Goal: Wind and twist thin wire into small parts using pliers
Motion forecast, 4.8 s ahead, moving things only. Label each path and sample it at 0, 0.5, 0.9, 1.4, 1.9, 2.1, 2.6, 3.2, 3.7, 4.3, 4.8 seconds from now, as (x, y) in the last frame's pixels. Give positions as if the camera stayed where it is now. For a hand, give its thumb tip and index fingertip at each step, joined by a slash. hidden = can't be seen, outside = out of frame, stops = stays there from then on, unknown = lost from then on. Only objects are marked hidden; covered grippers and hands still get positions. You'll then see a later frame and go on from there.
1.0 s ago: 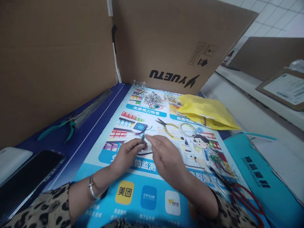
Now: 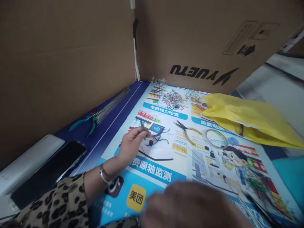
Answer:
bundle of short thin wires: (144, 129) (138, 126) (138, 126) (139, 128) (141, 127) (137, 124) (134, 122) (149, 132) hidden hidden (157, 146)
green and purple tie wire: (161, 137) (151, 132) hidden hidden hidden hidden (211, 134) stops
left hand: (145, 132)/(147, 131) (139, 125)/(140, 123) (140, 125)/(141, 124) (144, 129)/(145, 128) (144, 130)/(145, 128) (142, 127)/(142, 126) (136, 122)/(137, 120) (156, 132)/(157, 134) (157, 135)/(160, 135) (159, 141)/(167, 143) (164, 139)/(165, 142)
right hand: (163, 211)/(152, 203) (159, 135)/(158, 138) (167, 132)/(166, 131) (236, 129)/(231, 129) (215, 125)/(210, 126) (207, 122)/(204, 126) (135, 160)/(134, 154) (147, 155)/(147, 155) (158, 150)/(150, 150) (176, 132)/(173, 128) (173, 133)/(171, 130)

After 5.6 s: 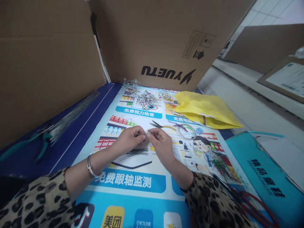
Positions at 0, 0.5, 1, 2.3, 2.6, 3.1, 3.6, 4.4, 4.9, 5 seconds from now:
single thin silver wire: (146, 134) (146, 133) (147, 134) (143, 139) (142, 139) (144, 136) (145, 135) (145, 132) (146, 135) (146, 135)
left hand: (145, 137)/(143, 139) (144, 134)/(144, 136) (143, 135)/(144, 138) (125, 120)/(124, 121) (123, 119)/(124, 121) (131, 113)/(131, 113) (141, 124)/(140, 124) (140, 118)/(138, 119) (144, 124)/(144, 124) (145, 125)/(144, 124)
right hand: (148, 134)/(149, 131) (148, 134)/(149, 131) (148, 135)/(148, 134) (146, 135)/(147, 135) (145, 136)/(146, 135) (146, 135)/(147, 132) (148, 135)/(146, 133) (154, 135)/(151, 132) (150, 143)/(146, 142) (150, 144)/(145, 143)

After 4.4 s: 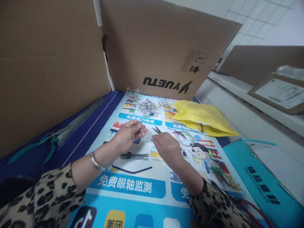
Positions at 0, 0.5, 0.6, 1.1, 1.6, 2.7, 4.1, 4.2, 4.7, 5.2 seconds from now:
yellow-handled pliers: (161, 133) (161, 133) (161, 133) (163, 136) (162, 137) (167, 127) (155, 140) (155, 140) (155, 140) (154, 143)
single thin silver wire: (146, 137) (147, 141) (148, 141) (142, 127) (141, 129) (143, 133) (143, 137) (143, 137) (143, 137) (142, 139)
left hand: (142, 125)/(140, 125) (146, 130)/(145, 130) (146, 131)/(146, 131) (138, 123)/(137, 123) (139, 124)/(138, 125) (139, 123)/(138, 124) (142, 127)/(141, 127) stops
right hand: (154, 140)/(152, 138) (151, 148)/(147, 147) (150, 149)/(146, 148) (162, 136)/(162, 135) (159, 138)/(160, 134) (161, 130)/(160, 126) (157, 137)/(157, 136) (158, 137)/(157, 136) (158, 137)/(157, 137) (157, 141)/(158, 143)

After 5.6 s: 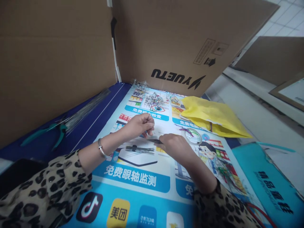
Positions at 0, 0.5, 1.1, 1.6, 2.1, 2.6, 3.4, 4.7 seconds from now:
yellow-handled pliers: (158, 142) (159, 146) (156, 151) (155, 164) (150, 185) (159, 144) (166, 136) (166, 136)
left hand: (155, 126)/(153, 126) (158, 131)/(156, 132) (162, 133)/(159, 135) (163, 133)/(159, 133) (161, 130)/(159, 126) (146, 114)/(144, 114) (149, 120)/(148, 118) (156, 145)/(158, 144)
right hand: (157, 145)/(162, 144) (156, 148)/(162, 150) (156, 158)/(161, 156) (151, 178)/(162, 173) (147, 204)/(159, 194) (156, 147)/(161, 147) (142, 158)/(137, 153) (136, 206)/(133, 196)

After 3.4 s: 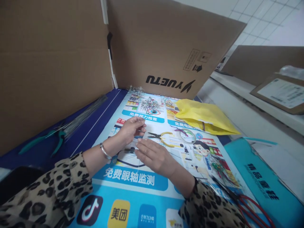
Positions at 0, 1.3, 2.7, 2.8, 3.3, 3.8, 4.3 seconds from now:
left hand: (145, 122)/(144, 121) (152, 144)/(154, 143) (146, 152)/(146, 154) (146, 154)/(146, 157) (145, 157)/(144, 159) (157, 133)/(155, 134) (153, 127)/(151, 128)
right hand: (140, 158)/(135, 154) (136, 200)/(133, 193) (146, 185)/(138, 184) (147, 188)/(139, 185) (148, 178)/(140, 177) (161, 155)/(152, 153) (160, 158)/(153, 151)

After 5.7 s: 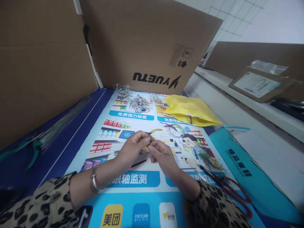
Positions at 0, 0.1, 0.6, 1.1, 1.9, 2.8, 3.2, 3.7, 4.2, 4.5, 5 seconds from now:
small blue cap of pink beads: (187, 129) (187, 129) (187, 129) (187, 129) (187, 129) (163, 153) (154, 159) (155, 162) stops
single thin silver wire: (147, 146) (148, 145) (149, 143) (158, 140) (202, 134) (171, 152) (162, 161) stops
left hand: (150, 138)/(150, 140) (149, 137)/(149, 139) (148, 139)/(148, 141) (161, 138)/(158, 140) (189, 132)/(188, 125) (167, 160)/(166, 149) (158, 164)/(156, 154) (158, 166)/(159, 157) stops
right hand: (150, 146)/(150, 149) (150, 147)/(150, 150) (149, 149)/(150, 152) (163, 140)/(159, 141) (207, 129)/(207, 131) (176, 151)/(175, 154) (166, 163)/(168, 165) (164, 166)/(164, 163) (162, 164)/(161, 164) stops

